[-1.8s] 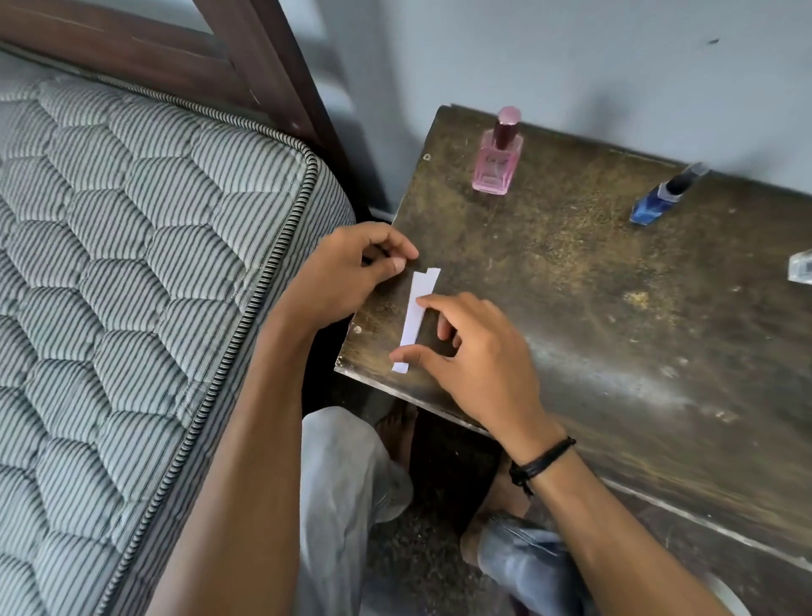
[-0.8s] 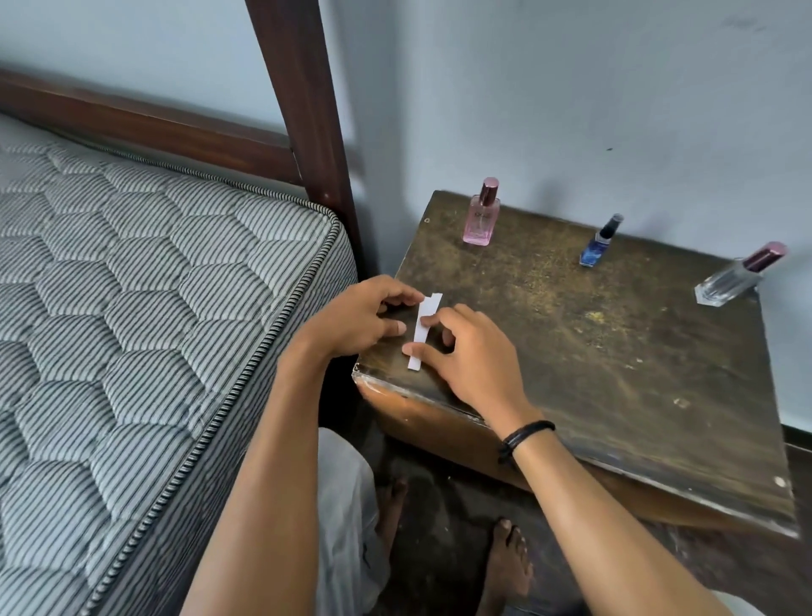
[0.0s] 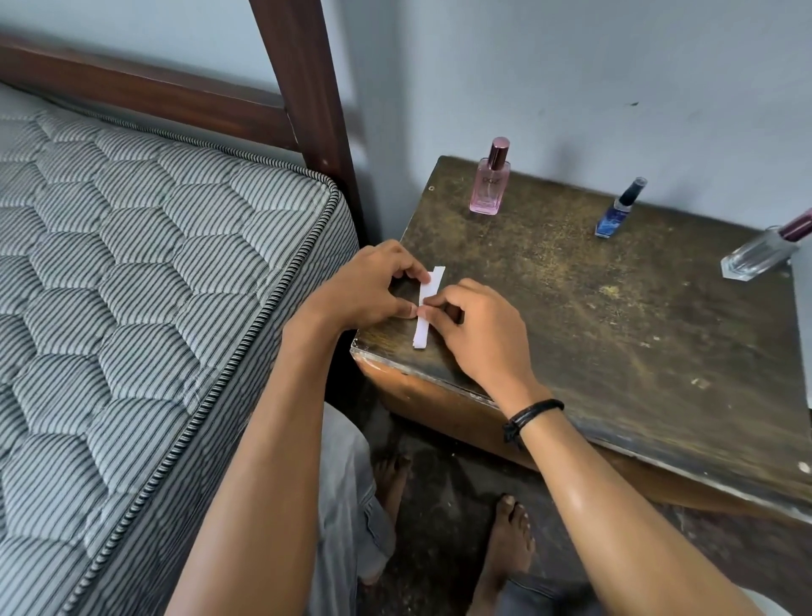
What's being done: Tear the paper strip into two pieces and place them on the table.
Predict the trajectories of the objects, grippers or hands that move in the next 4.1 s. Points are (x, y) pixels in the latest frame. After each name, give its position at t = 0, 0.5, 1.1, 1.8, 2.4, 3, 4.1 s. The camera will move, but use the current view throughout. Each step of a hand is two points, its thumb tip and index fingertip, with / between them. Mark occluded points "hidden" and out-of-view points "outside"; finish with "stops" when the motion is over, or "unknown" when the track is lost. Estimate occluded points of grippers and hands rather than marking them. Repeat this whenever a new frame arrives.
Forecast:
white paper strip: (426, 307) (426, 307) (426, 307) (425, 308) (425, 311) (451, 280) (456, 274)
left hand: (418, 309)/(428, 277) (419, 309)/(429, 277) (420, 310)/(428, 279) (419, 312)/(428, 277) (420, 312)/(429, 277) (447, 295)/(452, 265) (462, 280)/(456, 275)
right hand: (421, 306)/(428, 306) (410, 352)/(418, 311) (419, 328)/(420, 323) (415, 340)/(416, 339) (430, 313)/(429, 314) (469, 279)/(472, 263) (462, 272)/(463, 270)

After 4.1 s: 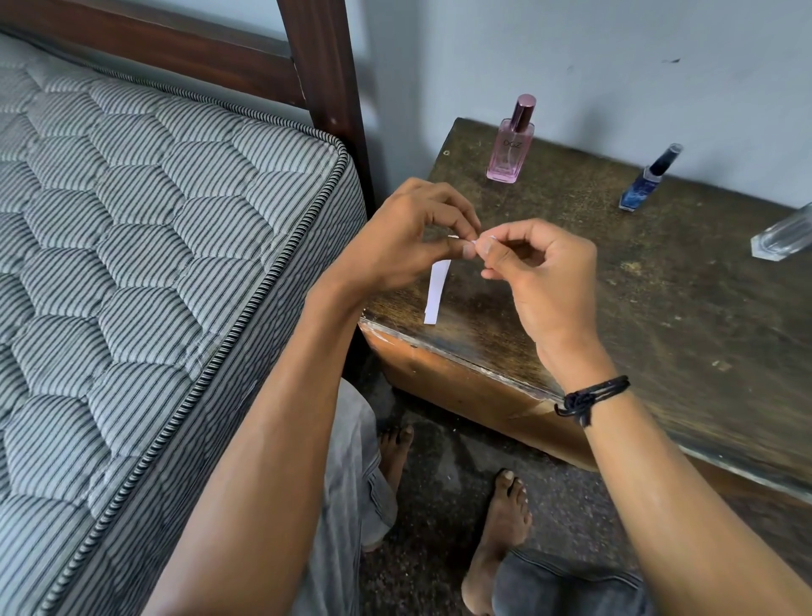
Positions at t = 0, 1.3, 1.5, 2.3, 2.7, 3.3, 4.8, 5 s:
white paper strip: (472, 243) (444, 217) (457, 227) (479, 237) (484, 251) (496, 290) (504, 303) (503, 305)
left hand: (480, 249)/(472, 244) (443, 197)/(440, 209) (455, 206)/(450, 220) (468, 217)/(469, 209) (477, 217)/(471, 223) (502, 240)/(489, 247) (493, 224)/(500, 219) (487, 205)/(501, 200)
right hand: (480, 240)/(482, 237) (452, 263)/(471, 241) (440, 267)/(473, 221) (485, 249)/(480, 252) (483, 257)/(484, 274) (482, 320)/(503, 339) (498, 284)/(508, 306) (507, 272)/(515, 298)

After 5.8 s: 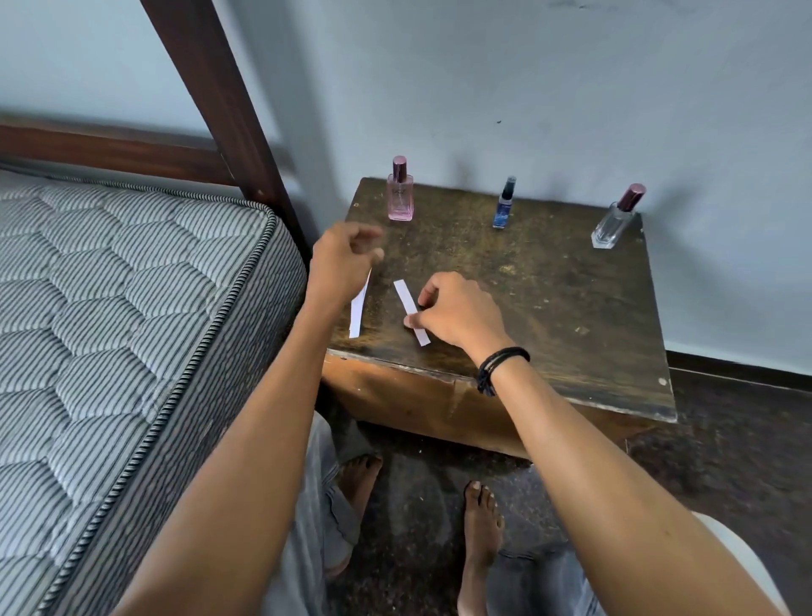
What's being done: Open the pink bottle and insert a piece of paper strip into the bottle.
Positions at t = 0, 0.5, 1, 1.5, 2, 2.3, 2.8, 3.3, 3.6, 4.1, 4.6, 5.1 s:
pink perfume bottle: (400, 197) (400, 197) (401, 195) (392, 212) (400, 265) (418, 264) (419, 265) (423, 278) (421, 282) (460, 249) (495, 233) (502, 232)
metallic pink bottle cap: (400, 168) (400, 168) (401, 170) (378, 175) (380, 226) (394, 226) (395, 228) (399, 239) (381, 228) (382, 231) (454, 285) (462, 292)
left hand: (380, 253)/(379, 233) (392, 234)/(368, 195) (425, 194)/(394, 177) (399, 214)/(386, 190) (400, 266)/(393, 251) (414, 261)/(410, 252) (403, 231)/(414, 250) (408, 240)/(414, 254) (393, 227)/(399, 242) (396, 237)/(393, 230) (461, 298)/(454, 278) (463, 310)/(460, 276)
right hand: (403, 316)/(421, 303) (404, 321)/(417, 299) (405, 305)/(423, 301) (420, 283)/(429, 286) (430, 251)/(430, 251) (433, 256)/(425, 257) (425, 267)/(426, 261) (412, 265)/(419, 257) (411, 273)/(418, 262) (450, 238)/(453, 227) (501, 215)/(491, 212) (504, 217)/(501, 182)

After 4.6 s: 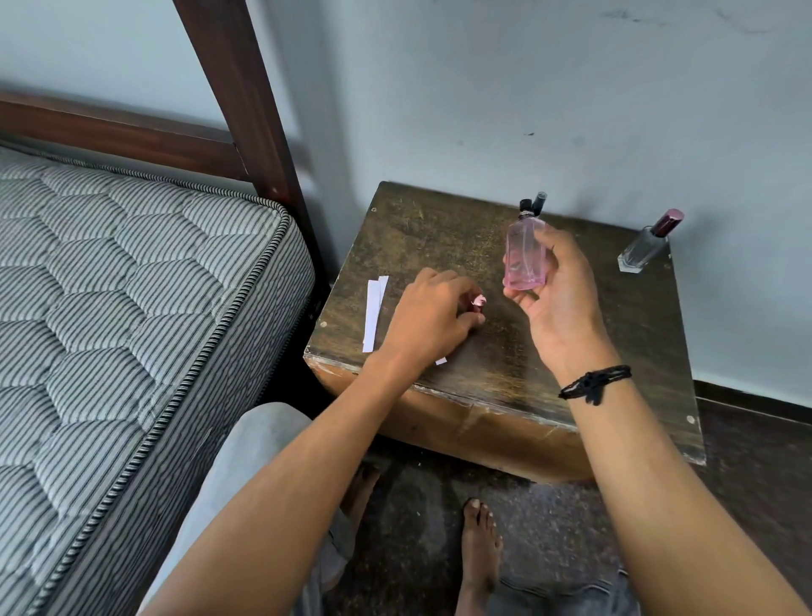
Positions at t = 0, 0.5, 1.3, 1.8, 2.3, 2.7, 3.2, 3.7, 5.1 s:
white paper strip: (434, 340) (434, 340) (423, 330) (417, 331) (417, 331) (415, 331) (414, 332) (410, 332) (406, 336)
pink perfume bottle: (525, 253) (532, 252) (450, 330) (443, 333) (440, 332) (440, 333) (436, 332) (444, 329) (433, 334)
left hand: (481, 317)/(475, 295) (483, 329)/(482, 294) (423, 315)/(427, 298) (419, 320)/(430, 296) (418, 317)/(431, 298) (422, 312)/(432, 299) (420, 313)/(431, 299) (416, 315)/(430, 300) (408, 317)/(423, 302)
right hand: (534, 234)/(522, 230) (537, 237)/(534, 200) (431, 323)/(424, 303) (427, 331)/(429, 313) (423, 335)/(431, 320) (423, 334)/(426, 316) (420, 334)/(421, 310) (426, 331)/(431, 314) (420, 338)/(417, 310)

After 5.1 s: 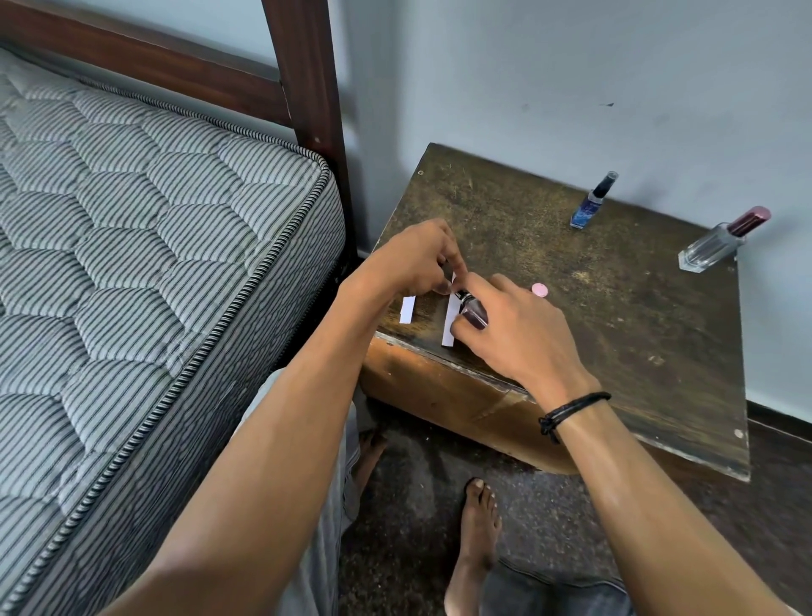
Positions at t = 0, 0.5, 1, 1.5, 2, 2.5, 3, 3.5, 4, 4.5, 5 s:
white paper strip: (452, 311) (452, 311) (453, 311) (459, 302) (441, 325) (455, 324) (455, 320) (453, 310) (453, 305) (461, 295) (465, 298)
pink perfume bottle: (476, 312) (475, 312) (493, 298) (552, 263) (543, 271) (533, 277) (533, 277) (539, 272) (571, 259) (579, 294) (573, 294)
left hand: (449, 292)/(467, 278) (449, 292)/(466, 279) (449, 282)/(464, 275) (461, 277)/(466, 263) (447, 309)/(465, 274) (459, 303)/(478, 254) (460, 312)/(482, 260) (452, 295)/(466, 254) (454, 285)/(460, 256) (461, 272)/(462, 251) (517, 289)/(521, 264)
right hand: (461, 316)/(461, 286) (461, 314)/(461, 290) (470, 296)/(466, 267) (543, 231)/(553, 198) (532, 238)/(539, 208) (519, 242)/(528, 211) (519, 242)/(528, 211) (528, 237)/(537, 204) (567, 228)/(581, 197) (578, 309)/(574, 262) (580, 312)/(567, 261)

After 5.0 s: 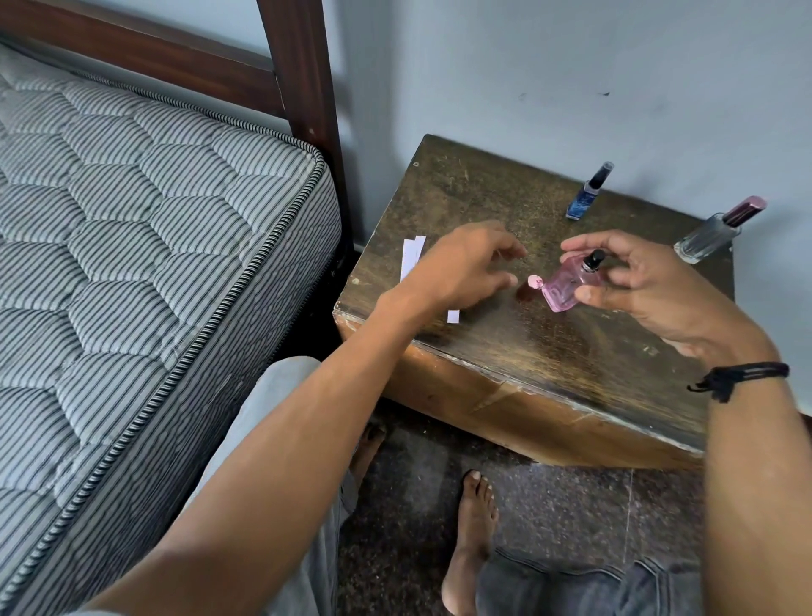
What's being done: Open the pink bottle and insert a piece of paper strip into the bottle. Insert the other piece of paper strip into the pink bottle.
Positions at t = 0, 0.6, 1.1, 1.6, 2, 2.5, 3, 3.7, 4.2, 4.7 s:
metallic pink bottle cap: (532, 286) (537, 252) (571, 239) (609, 230) (608, 240) (597, 256) (595, 260) (608, 263) (608, 263) hidden
left hand: (513, 280)/(516, 255) (537, 266)/(539, 251) (570, 260)/(563, 237) (577, 297)/(568, 242) (580, 299)/(573, 250) (577, 296)/(570, 254) (574, 296)/(571, 254) (479, 241)/(506, 226) (465, 259)/(470, 236) (461, 261)/(468, 252)
right hand: (576, 303)/(562, 251) (586, 274)/(595, 210) (575, 249)/(580, 220) (620, 231)/(622, 206) (613, 238)/(615, 218) (591, 260)/(589, 236) (588, 267)/(590, 239) (578, 299)/(575, 249) (611, 247)/(626, 195) (514, 253)/(510, 259)

